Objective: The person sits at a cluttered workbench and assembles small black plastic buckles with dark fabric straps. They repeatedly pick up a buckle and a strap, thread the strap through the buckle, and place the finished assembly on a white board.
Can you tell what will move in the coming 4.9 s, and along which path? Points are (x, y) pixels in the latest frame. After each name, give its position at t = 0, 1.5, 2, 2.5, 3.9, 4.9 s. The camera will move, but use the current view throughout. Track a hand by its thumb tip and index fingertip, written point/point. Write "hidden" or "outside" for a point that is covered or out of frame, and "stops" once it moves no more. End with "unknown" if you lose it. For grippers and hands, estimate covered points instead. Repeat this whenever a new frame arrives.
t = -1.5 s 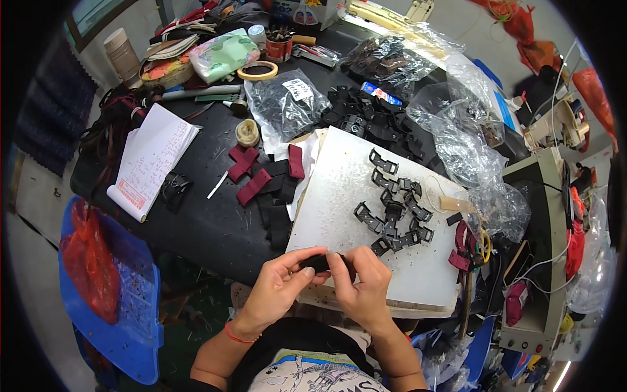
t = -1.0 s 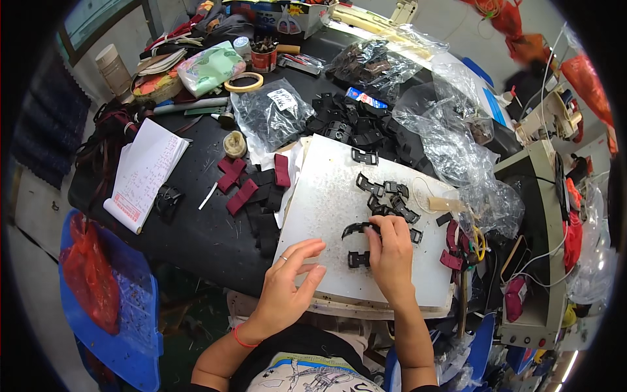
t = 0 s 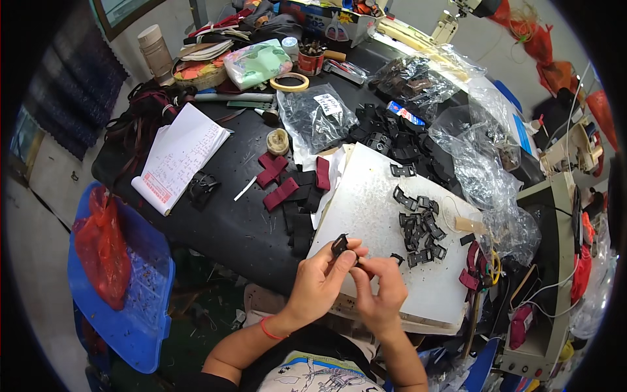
black plastic buckle: (343, 249) (358, 261) (344, 262) (352, 264) hidden hidden
maroon fabric strap: (280, 193) (276, 192) (344, 251) (350, 255) (354, 252) (345, 265)
left hand: (347, 249)/(355, 244) (274, 189)/(274, 172) (330, 250)/(339, 245) (336, 264)/(340, 239) (338, 267)/(344, 250) (341, 279)/(345, 262)
right hand: (348, 275)/(358, 268) (349, 277)/(355, 266) (346, 267)/(351, 258) (363, 270)/(379, 256) (353, 280)/(350, 273) (362, 258)/(362, 259)

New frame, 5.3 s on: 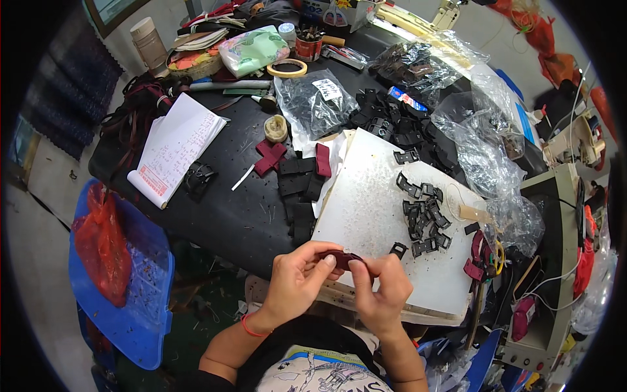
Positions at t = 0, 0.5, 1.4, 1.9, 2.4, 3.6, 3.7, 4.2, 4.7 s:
black plastic buckle: (398, 251) (377, 253) (340, 256) (341, 238) (327, 285) (344, 263) (338, 260) (352, 252) (356, 254)
maroon fabric strap: (342, 260) (357, 217) (413, 117) hidden hidden hidden hidden hidden hidden
maroon fabric strap: (270, 159) (270, 159) (270, 159) (270, 159) (270, 159) (307, 199) (329, 224) (349, 243) (352, 244)
left hand: (333, 264)/(339, 247) (341, 250)/(334, 222) (347, 243)/(337, 272) (343, 243)/(353, 241) (328, 276)/(321, 296) (295, 190)/(300, 181) (317, 214)/(326, 206) (343, 252)/(348, 237) (342, 258)/(343, 229)
right hand: (358, 257)/(365, 262) (380, 210)/(389, 213) (357, 270)/(364, 257) (343, 269)/(353, 261) (340, 295)/(343, 277) (347, 268)/(351, 260) (340, 267)/(345, 257) (352, 259)/(355, 248) (362, 264)/(384, 243)

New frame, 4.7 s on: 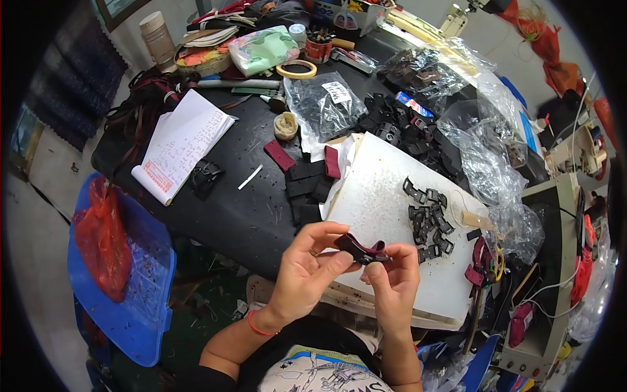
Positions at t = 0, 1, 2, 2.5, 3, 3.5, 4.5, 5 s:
black plastic buckle: (363, 257) (355, 270) hidden hidden hidden hidden hidden hidden
black plastic buckle: hidden hidden hidden hidden hidden hidden (348, 253) (363, 263)
maroon fabric strap: (360, 247) (364, 265) (360, 268) (347, 259) (347, 261) (348, 264) (429, 144) (423, 134)
left hand: (348, 260)/(351, 232) (358, 274)/(366, 252) (361, 275)/(366, 270) (349, 268)/(352, 253) (339, 268)/(347, 244) (338, 268)/(351, 250) (354, 247)/(351, 246) (359, 262)/(354, 260)
right hand: (367, 267)/(390, 246) (366, 269)/(374, 259) (368, 268)/(368, 257) (362, 257)/(364, 258) (360, 261)/(369, 264) (363, 257)/(372, 265) (370, 251)/(368, 239) (414, 143)/(426, 124)

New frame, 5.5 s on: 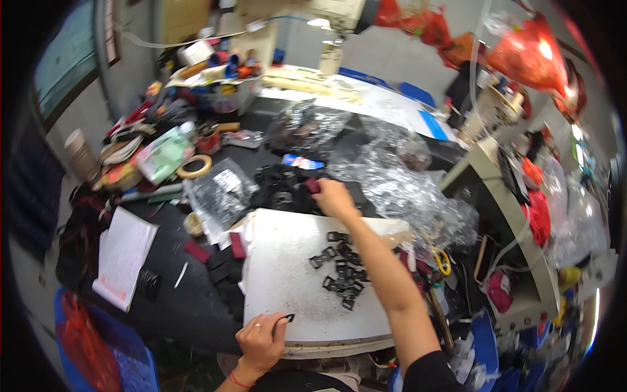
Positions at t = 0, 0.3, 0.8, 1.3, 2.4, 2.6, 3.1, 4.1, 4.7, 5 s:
black plastic buckle: (288, 318) (282, 321) (288, 320) (286, 327) (271, 336) (270, 330) (289, 312) (282, 313) (287, 327) (283, 325)
maroon fabric strap: (312, 185) (349, 218) hidden hidden hidden hidden hidden hidden hidden hidden
maroon fabric strap: (197, 252) (197, 252) (197, 252) (197, 252) (197, 252) (197, 252) (213, 257) (283, 305) (286, 319) (285, 317)
left hand: (283, 319)/(280, 318) (278, 321)/(277, 319) (287, 311)/(291, 313) (284, 317)/(290, 321) (268, 335)/(269, 341) (249, 306)/(250, 299) (204, 255)/(200, 247) (272, 321)/(268, 303) (272, 325)/(282, 314) (271, 321)/(279, 312)
right hand: (318, 193)/(322, 185) (355, 225)/(357, 218) (332, 309)/(333, 295) (304, 333)/(303, 321) (288, 338)/(275, 329) (289, 329)/(284, 319) (284, 329)/(283, 319) (293, 315)/(304, 297) (294, 329)/(298, 318) (290, 329)/(291, 321)

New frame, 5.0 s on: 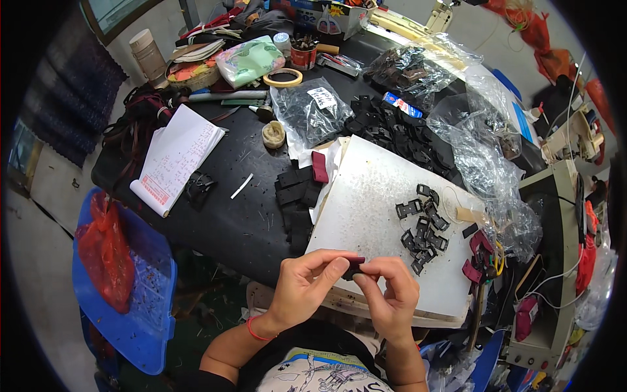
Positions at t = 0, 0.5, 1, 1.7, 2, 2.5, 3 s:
maroon fabric strap: (355, 262) (361, 263) (357, 268) (344, 262) (348, 274) (341, 267) (341, 278)
left hand: (342, 263)/(353, 254) (351, 274)/(348, 238) (354, 278)/(358, 271) (344, 272)/(348, 260) (340, 287)/(348, 257) (331, 272)/(341, 256) (334, 279)/(344, 266)
right hand: (356, 277)/(363, 268) (363, 271)/(368, 265) (365, 272)/(363, 256) (359, 259)/(359, 258) (361, 256)/(366, 261) (355, 263)/(364, 263) (356, 270)/(364, 272)

